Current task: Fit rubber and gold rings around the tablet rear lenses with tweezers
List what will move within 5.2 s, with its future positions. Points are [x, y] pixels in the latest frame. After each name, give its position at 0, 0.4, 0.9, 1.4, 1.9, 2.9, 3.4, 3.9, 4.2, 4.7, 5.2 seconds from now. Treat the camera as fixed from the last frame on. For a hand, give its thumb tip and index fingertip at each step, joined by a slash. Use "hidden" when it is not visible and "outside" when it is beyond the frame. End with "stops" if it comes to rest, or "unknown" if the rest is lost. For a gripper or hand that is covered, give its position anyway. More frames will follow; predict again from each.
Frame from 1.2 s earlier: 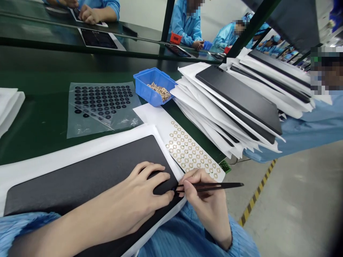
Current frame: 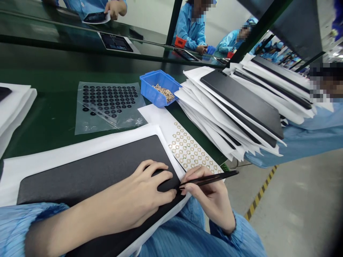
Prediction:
black tweezers: [209, 179] [209, 180] [167, 113] [93, 107] [151, 116] [161, 110] [169, 102] [174, 98] [186, 112] [195, 123] [209, 145]
black tablet: [96, 191] [96, 191] [96, 191] [96, 191] [96, 191] [121, 195] [84, 164] [39, 125] [6, 98] stops
white foam sheet: [91, 148] [91, 148] [91, 148] [91, 148] [91, 148] [132, 133] [87, 137] [5, 144] outside stops
left hand: [158, 196]/[177, 197] [159, 197]/[172, 198] [161, 198]/[165, 197] [164, 201]/[165, 194] [121, 149]/[127, 145] [116, 139]/[116, 147] unknown
right hand: [185, 183]/[188, 184] [184, 182]/[187, 186] [135, 132]/[147, 135] [85, 123]/[92, 123] [146, 122]/[152, 126] [150, 115]/[158, 121] [154, 103]/[160, 117] [160, 93]/[161, 114] [176, 102]/[178, 118] [187, 119]/[187, 125] [196, 142]/[195, 149]

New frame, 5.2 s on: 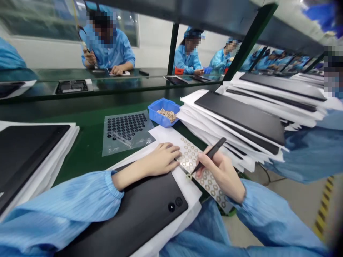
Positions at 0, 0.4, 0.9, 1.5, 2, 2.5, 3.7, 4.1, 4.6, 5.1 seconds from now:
black tweezers: [208, 156] [205, 184] [204, 183] [204, 184] [210, 190] [211, 197] [120, 129] [115, 131] stops
small gold ring: [189, 177] [179, 201] [179, 202] [179, 201] [179, 202] [178, 203] hidden hidden hidden hidden
left hand: [180, 163]/[181, 158] [169, 189]/[177, 184] [166, 221]/[180, 215] [168, 221]/[180, 214] [171, 219]/[183, 206] [170, 214]/[177, 206] [102, 140]/[97, 143] [106, 136]/[104, 137] [112, 134]/[111, 135] [114, 135]/[113, 136]
right hand: [195, 155]/[198, 162] [195, 179]/[195, 188] [194, 180]/[194, 189] [192, 181]/[193, 191] [201, 191]/[197, 191] [197, 196]/[195, 200] [117, 134]/[123, 135] [113, 134]/[117, 137] [113, 132]/[112, 134] [113, 134]/[116, 139]

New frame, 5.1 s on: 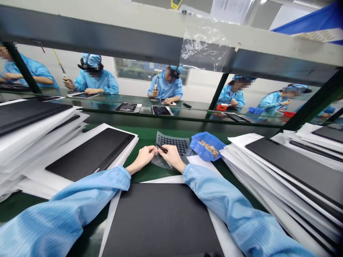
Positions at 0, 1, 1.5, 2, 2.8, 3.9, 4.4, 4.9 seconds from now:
black tweezers: [162, 148] [227, 242] [225, 240] [222, 242] outside outside outside outside
left hand: [160, 151]/[158, 152] [199, 232]/[202, 244] [198, 230]/[200, 242] [198, 230]/[201, 242] [198, 248]/outside [197, 249]/outside [197, 249]/outside [200, 246]/[216, 256]
right hand: [160, 151]/[160, 156] outside outside outside outside outside outside outside

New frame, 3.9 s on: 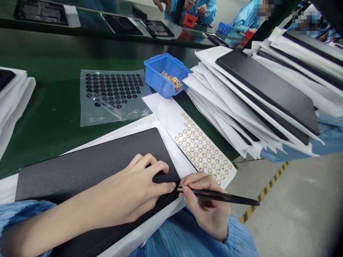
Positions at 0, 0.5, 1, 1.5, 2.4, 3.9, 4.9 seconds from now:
black tweezers: [219, 196] [217, 193] [217, 188] [152, 102] [159, 101] [159, 121] [171, 92]
black tablet: [96, 186] [96, 186] [96, 186] [96, 186] [96, 186] [96, 186] [110, 176]
white foam sheet: [113, 136] [113, 136] [113, 136] [113, 136] [113, 136] [140, 131] [119, 94]
left hand: [155, 191]/[175, 190] [156, 190]/[175, 190] [158, 188]/[174, 186] [160, 192]/[167, 190] [135, 145]/[141, 139] [126, 130]/[125, 139] [106, 100]/[97, 120]
right hand: [184, 187]/[190, 192] [185, 192]/[191, 192] [191, 182]/[193, 189] [117, 125]/[132, 128] [153, 108]/[160, 115] [153, 139]/[161, 136] [151, 106]/[156, 101]

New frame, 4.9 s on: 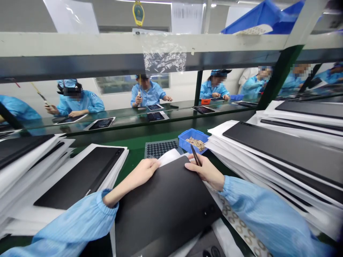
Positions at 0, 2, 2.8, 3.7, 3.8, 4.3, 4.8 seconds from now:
black tweezers: [196, 156] [213, 149] [226, 180] [242, 228] [241, 226] stops
black tablet: [163, 207] [93, 172] [93, 172] [93, 172] hidden hidden hidden
white foam sheet: [167, 157] [95, 186] [95, 186] hidden hidden hidden hidden
left hand: [163, 161]/[156, 171] [115, 144]/[107, 146] [206, 197]/[208, 196] [197, 231]/[207, 230] outside outside outside
right hand: [185, 164]/[188, 160] [202, 141]/[201, 159] [214, 176]/[221, 184] [231, 219]/[234, 235] [229, 219]/[232, 234] [225, 219]/[230, 234] [224, 219]/[229, 234]

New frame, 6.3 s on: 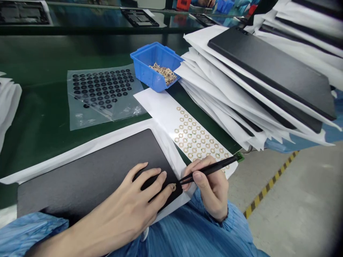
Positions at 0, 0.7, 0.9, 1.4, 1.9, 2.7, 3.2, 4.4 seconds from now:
black tweezers: [209, 169] [208, 171] [209, 173] [213, 189] [180, 2] [94, 100] [105, 87] [98, 70]
small gold ring: [173, 187] [172, 187] [172, 188] [177, 214] hidden hidden hidden hidden
clear sheet of black rings: [103, 95] [103, 95] [103, 95] [103, 95] [103, 95] [103, 95] [100, 86] [101, 95]
left hand: [163, 203]/[174, 188] [160, 205]/[177, 194] [155, 201]/[173, 195] [156, 196]/[167, 186] [157, 199]/[164, 191] [71, 106]/[64, 107] [89, 104]/[89, 107] [80, 98]/[74, 94]
right hand: [196, 171]/[194, 173] [195, 173]/[192, 175] [193, 175]/[192, 177] [206, 189]/[202, 190] [160, 17]/[164, 22] [95, 109]/[103, 108] [109, 97]/[104, 97] [89, 90]/[94, 97]

